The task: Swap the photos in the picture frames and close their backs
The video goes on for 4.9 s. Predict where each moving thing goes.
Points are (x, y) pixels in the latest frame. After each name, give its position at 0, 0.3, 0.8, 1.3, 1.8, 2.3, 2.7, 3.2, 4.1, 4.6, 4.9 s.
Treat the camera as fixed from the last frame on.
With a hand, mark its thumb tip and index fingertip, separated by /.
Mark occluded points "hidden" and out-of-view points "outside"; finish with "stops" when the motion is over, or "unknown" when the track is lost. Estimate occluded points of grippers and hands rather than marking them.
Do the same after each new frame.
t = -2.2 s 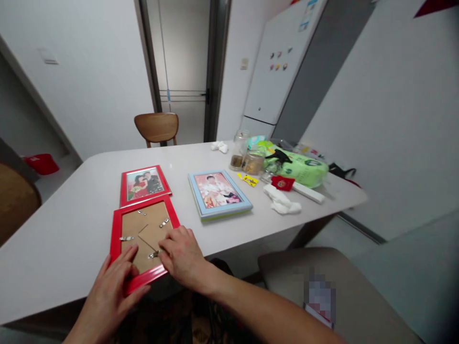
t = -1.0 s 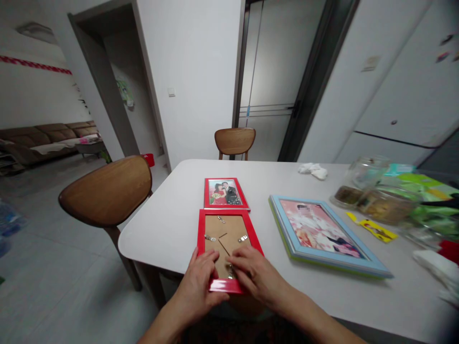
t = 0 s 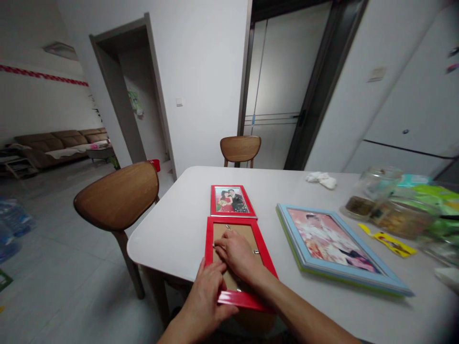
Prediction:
large red picture frame with purple photo: (238, 256) (238, 256) (238, 260) (239, 256) (266, 234) (340, 233) (333, 236) stops
small red picture frame: (232, 201) (232, 201) (232, 201) (232, 201) (232, 201) (232, 201) (232, 201) (233, 243) (229, 248) (234, 252) (234, 252)
wedding photo of couple in red dress and dark suit: (232, 201) (232, 201) (232, 201) (232, 201) (232, 201) (232, 201) (232, 201) (233, 242) hidden hidden hidden
left hand: (235, 313)/(231, 284) (237, 315)/(232, 283) (236, 316)/(228, 292) (225, 311)/(232, 288) (276, 287)/(255, 250) (329, 259)/(312, 230) (270, 230)/(259, 210) (247, 305)/(245, 264) (210, 279)/(200, 252) (215, 292)/(210, 259) (228, 303)/(222, 280)
right hand: (218, 246)/(218, 250) (217, 248)/(218, 255) (229, 226)/(231, 229) (240, 219)/(238, 222) (270, 249)/(258, 250) (366, 232)/(359, 236) (359, 228)/(353, 223) (265, 258)/(261, 241) (240, 264)/(233, 249) (239, 272)/(229, 259) (230, 273)/(224, 276)

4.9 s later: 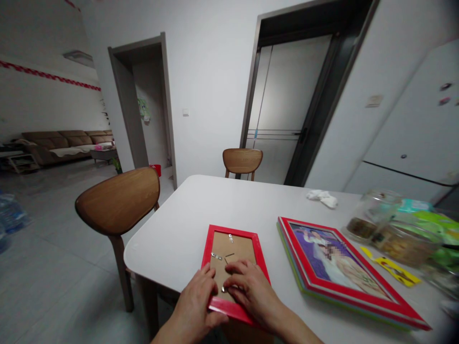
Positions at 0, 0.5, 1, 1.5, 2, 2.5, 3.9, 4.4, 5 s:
small red picture frame: (235, 268) (236, 268) (236, 268) (237, 265) (238, 265) (243, 270) (243, 261) (239, 269) (238, 268)
brown backing board with clips and stand: (234, 266) (237, 266) (235, 268) (238, 265) (237, 264) (222, 252) (172, 253) stops
wedding photo of couple in red dress and dark suit: hidden hidden hidden hidden hidden hidden (219, 239) (186, 254) (186, 258)
left hand: (227, 323)/(222, 297) (227, 324)/(220, 301) (226, 321)/(220, 297) (228, 309)/(221, 287) (226, 305)/(220, 270) (207, 251)/(209, 249) (225, 268)/(226, 242) (173, 260)/(167, 246) (174, 269)/(173, 257)
right hand: (231, 289)/(224, 292) (216, 250)/(216, 254) (228, 244)/(224, 240) (255, 253)/(248, 255) (245, 274)/(241, 255) (240, 266)/(238, 248) (253, 245)/(258, 223) (271, 275)/(267, 259) (250, 280)/(246, 263)

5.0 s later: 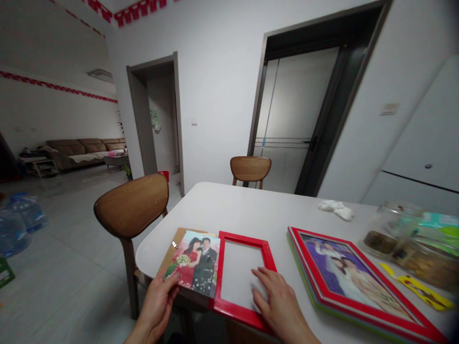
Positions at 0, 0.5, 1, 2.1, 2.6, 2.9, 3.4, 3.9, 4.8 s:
wedding photo of couple in red dress and dark suit: (194, 263) (226, 257) (230, 256) (236, 278) (258, 278) (243, 254) (233, 273) (260, 280) (245, 278)
left hand: (183, 271)/(183, 260) (207, 275)/(201, 251) (207, 274)/(201, 249) (229, 267)/(228, 255) (222, 272)/(220, 256) (261, 304)/(245, 250) (225, 270)/(223, 254) (221, 287)/(221, 266) (216, 302)/(216, 270)
right hand: (258, 289)/(253, 271) (244, 252)/(227, 256) unknown

